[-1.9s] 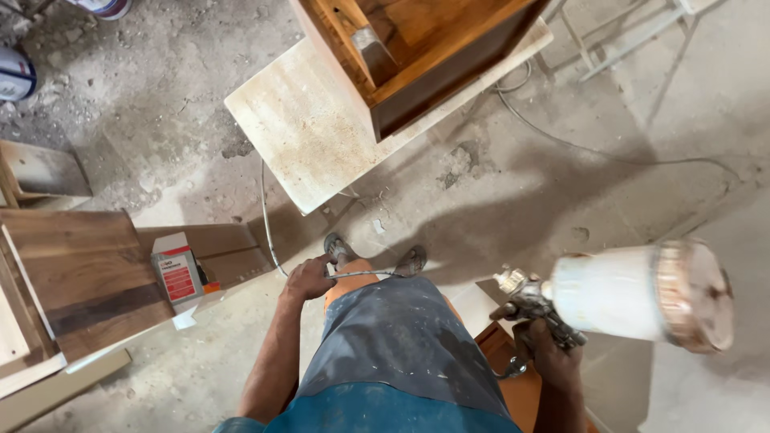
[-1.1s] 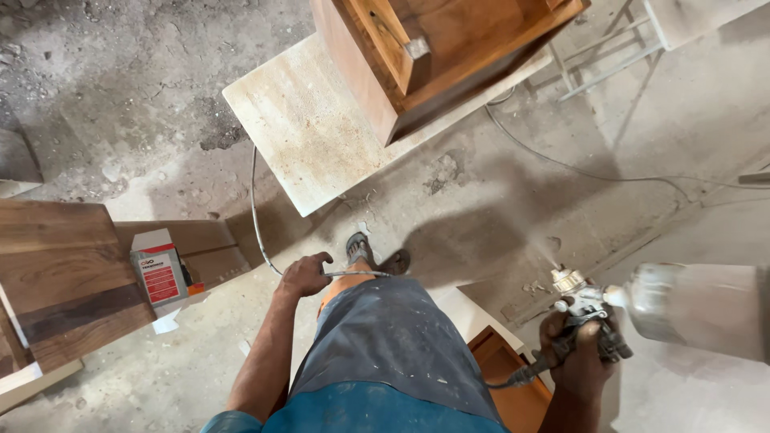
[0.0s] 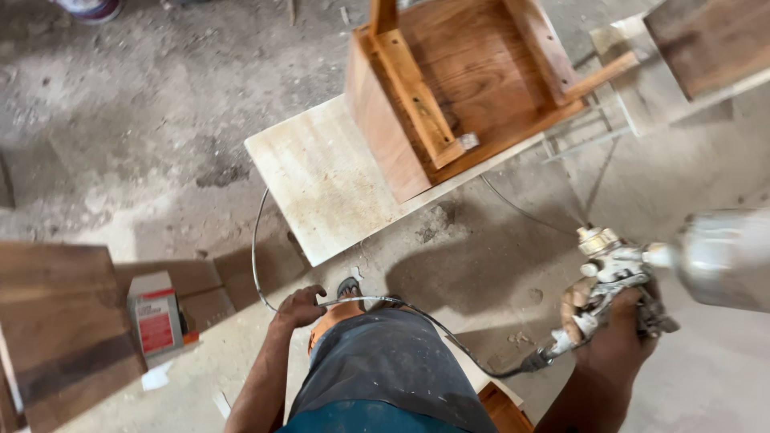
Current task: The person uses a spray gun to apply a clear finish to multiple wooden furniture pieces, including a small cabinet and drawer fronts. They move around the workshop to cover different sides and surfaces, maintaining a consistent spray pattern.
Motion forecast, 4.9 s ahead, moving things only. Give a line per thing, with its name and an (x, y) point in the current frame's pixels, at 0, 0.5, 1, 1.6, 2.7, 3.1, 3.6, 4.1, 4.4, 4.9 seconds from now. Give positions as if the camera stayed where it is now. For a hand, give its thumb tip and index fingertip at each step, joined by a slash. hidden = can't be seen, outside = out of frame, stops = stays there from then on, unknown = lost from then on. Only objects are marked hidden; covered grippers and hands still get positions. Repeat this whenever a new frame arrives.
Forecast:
spray gun with white cup: (656, 259) (704, 237) outside (730, 283) (746, 189) (729, 147) (748, 63) outside outside (757, 6)
thin grey air hose: (344, 301) (355, 276) (394, 275) (417, 291) (469, 248) (494, 251) (536, 249) (541, 245) (549, 243) (551, 232)
left hand: (326, 310)/(325, 292) (337, 289)/(333, 275) (381, 294)/(375, 282) (403, 299)/(398, 283) (460, 253)/(455, 250) (489, 257)/(477, 254) (532, 261)/(513, 252) (541, 259)/(521, 250) (544, 254)/(524, 244) (548, 245)/(529, 236)
right hand: (639, 293)/(617, 271) (672, 251)/(646, 240) (741, 248)/(725, 219) (711, 302)/(684, 288) (737, 207)/(694, 211) (744, 175)/(710, 168) outside/(747, 78) outside outside/(766, 62) outside/(745, 32)

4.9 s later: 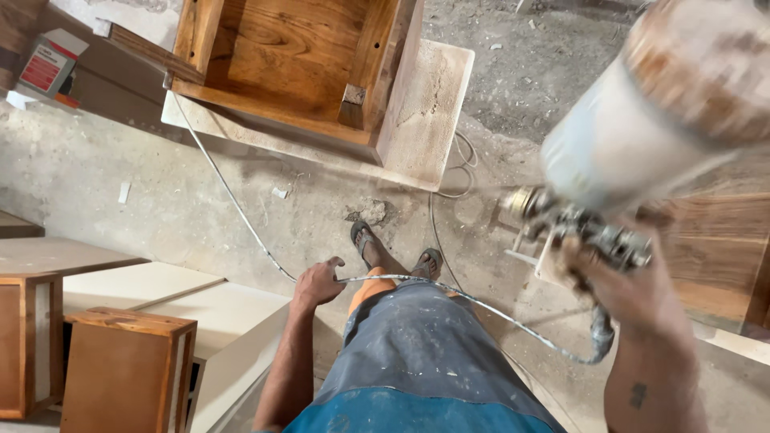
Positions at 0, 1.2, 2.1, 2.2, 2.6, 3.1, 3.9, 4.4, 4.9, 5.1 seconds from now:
spray gun with white cup: (590, 186) (725, 149) (539, 41) (510, 38) outside (476, 52) (453, 66) (431, 134) (436, 159) (418, 158)
thin grey air hose: (361, 278) (353, 266) (314, 266) (310, 270) (296, 260) (304, 266) (311, 265) (305, 272) stops
left hand: (341, 282)/(342, 263) (335, 280)/(330, 262) (296, 282)/(290, 264) (290, 285)/(284, 267) (279, 276)/(274, 261) (286, 275)/(281, 258) (294, 274)/(289, 255) (288, 280)/(283, 265) (282, 281)/(278, 265) (281, 281)/(280, 263)
right hand: (569, 237)/(566, 208) (714, 186)/(664, 177) (505, 90)/(499, 87) (487, 83)/(474, 102) (479, 24)/(464, 40) (464, 96)/(465, 86) (436, 111)/(452, 95) (419, 186)/(428, 162) (413, 213)/(427, 168) (399, 206)/(411, 197)

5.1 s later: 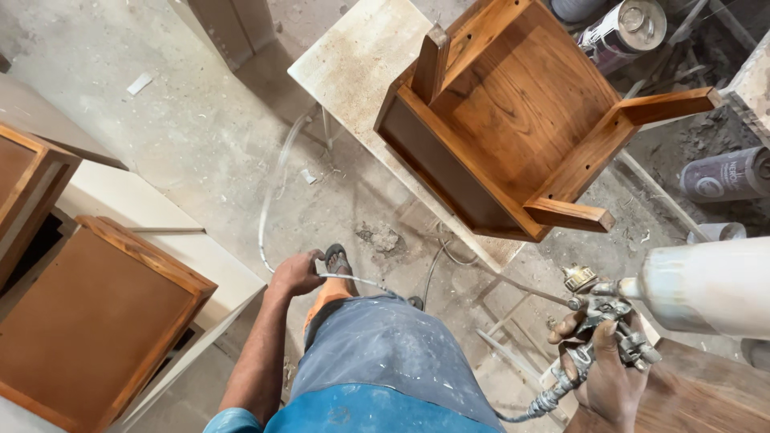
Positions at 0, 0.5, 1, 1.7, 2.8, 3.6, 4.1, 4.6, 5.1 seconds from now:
spray gun with white cup: (644, 290) (696, 275) (592, 188) outside (380, 68) outside outside outside outside
thin grey air hose: (344, 277) (316, 239) (289, 180) (221, 75) outside outside outside outside outside
left hand: (322, 277)/(324, 257) (297, 245)/(295, 224) (264, 178)/(266, 152) (193, 77)/(195, 50) outside outside outside outside outside
right hand: (612, 321)/(593, 306) (689, 305)/(640, 294) (552, 156)/(532, 163) outside (335, 48)/(354, 57) outside outside outside outside

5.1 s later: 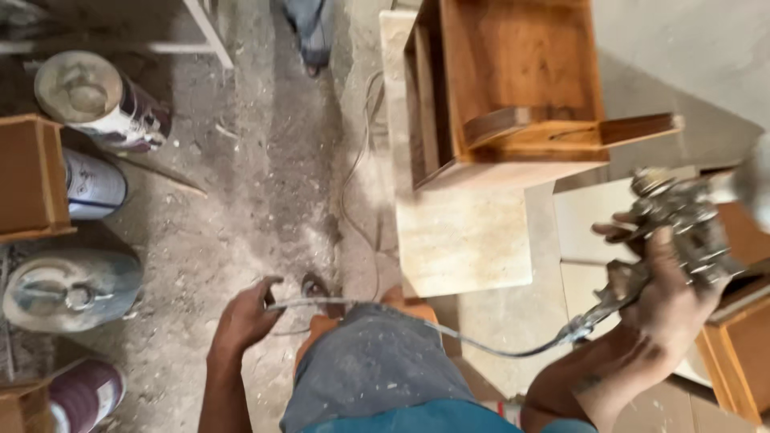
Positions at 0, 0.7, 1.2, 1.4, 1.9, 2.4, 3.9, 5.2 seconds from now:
spray gun with white cup: (698, 202) (691, 143) outside (541, 14) outside (294, 8) outside outside
thin grey air hose: (307, 302) (282, 235) (282, 134) (270, 117) (246, 59) (231, 32) outside outside
left hand: (283, 307)/(280, 279) (259, 232)/(268, 204) (261, 130)/(273, 108) (253, 110)/(269, 93) (221, 47)/(245, 37) (210, 19)/(233, 18) outside outside
right hand: (663, 225)/(664, 207) (687, 101)/(679, 106) (530, 17)/outside (485, 50)/(508, 45) outside outside/(286, 13) outside outside

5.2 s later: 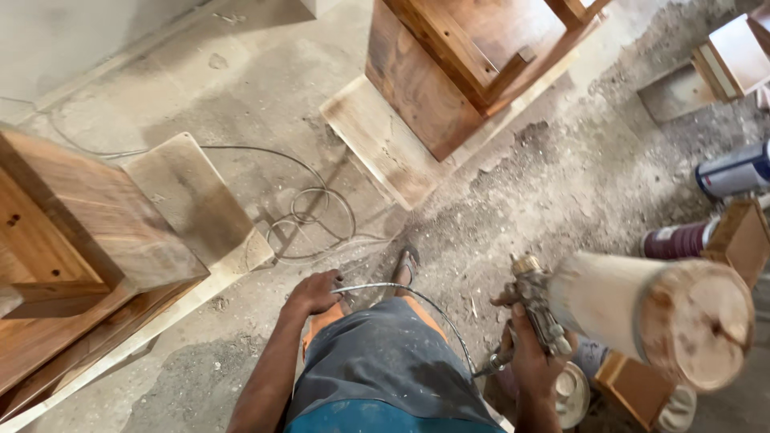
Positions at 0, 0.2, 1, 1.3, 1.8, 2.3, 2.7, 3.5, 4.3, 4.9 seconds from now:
spray gun with white cup: (571, 295) (535, 222) (537, 215) (637, 230) outside outside outside outside outside outside
thin grey air hose: (359, 286) (346, 281) (339, 281) (369, 278) (440, 240) (491, 235) (531, 198) (609, 118) (644, 20) outside
left hand: (340, 298)/(340, 279) (327, 298)/(325, 284) (324, 297)/(318, 283) (354, 290)/(350, 276) (431, 254)/(423, 245) (483, 242)/(476, 234) (528, 203)/(519, 205) (608, 114)/(593, 108) (642, 21)/(629, 14) outside
right hand: (516, 305)/(516, 294) (492, 241)/(489, 244) (488, 234)/(491, 224) (584, 238)/(587, 229) (746, 212)/(763, 206) (733, 204)/(725, 197) outside outside outside outside

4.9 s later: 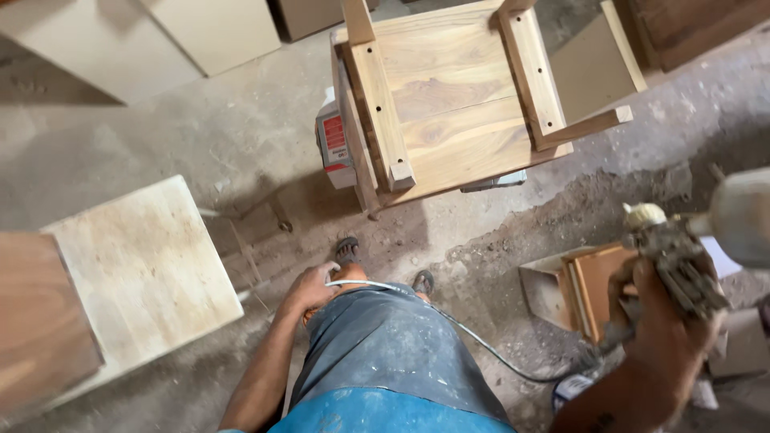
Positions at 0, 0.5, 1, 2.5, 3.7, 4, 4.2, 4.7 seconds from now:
spray gun with white cup: (698, 235) (714, 293) outside (761, 187) (705, 89) (756, 110) (747, 162) (711, 87)
thin grey air hose: (355, 281) (418, 316) (428, 331) (410, 327) (406, 318) (408, 322) (404, 323) (424, 314)
left hand: (341, 286)/(341, 265) (408, 323)/(401, 298) (414, 334)/(412, 313) (394, 338)/(388, 314) (390, 331)/(381, 315) (395, 330)/(387, 314) (393, 331)/(383, 316) (414, 329)/(402, 321)
right hand: (642, 262)/(648, 260) (697, 349)/(681, 331) (729, 321)/(723, 313) (753, 209)/(733, 241) (672, 99)/(671, 96) (736, 109)/(711, 125) (721, 186)/(707, 165) (684, 132)/(679, 123)

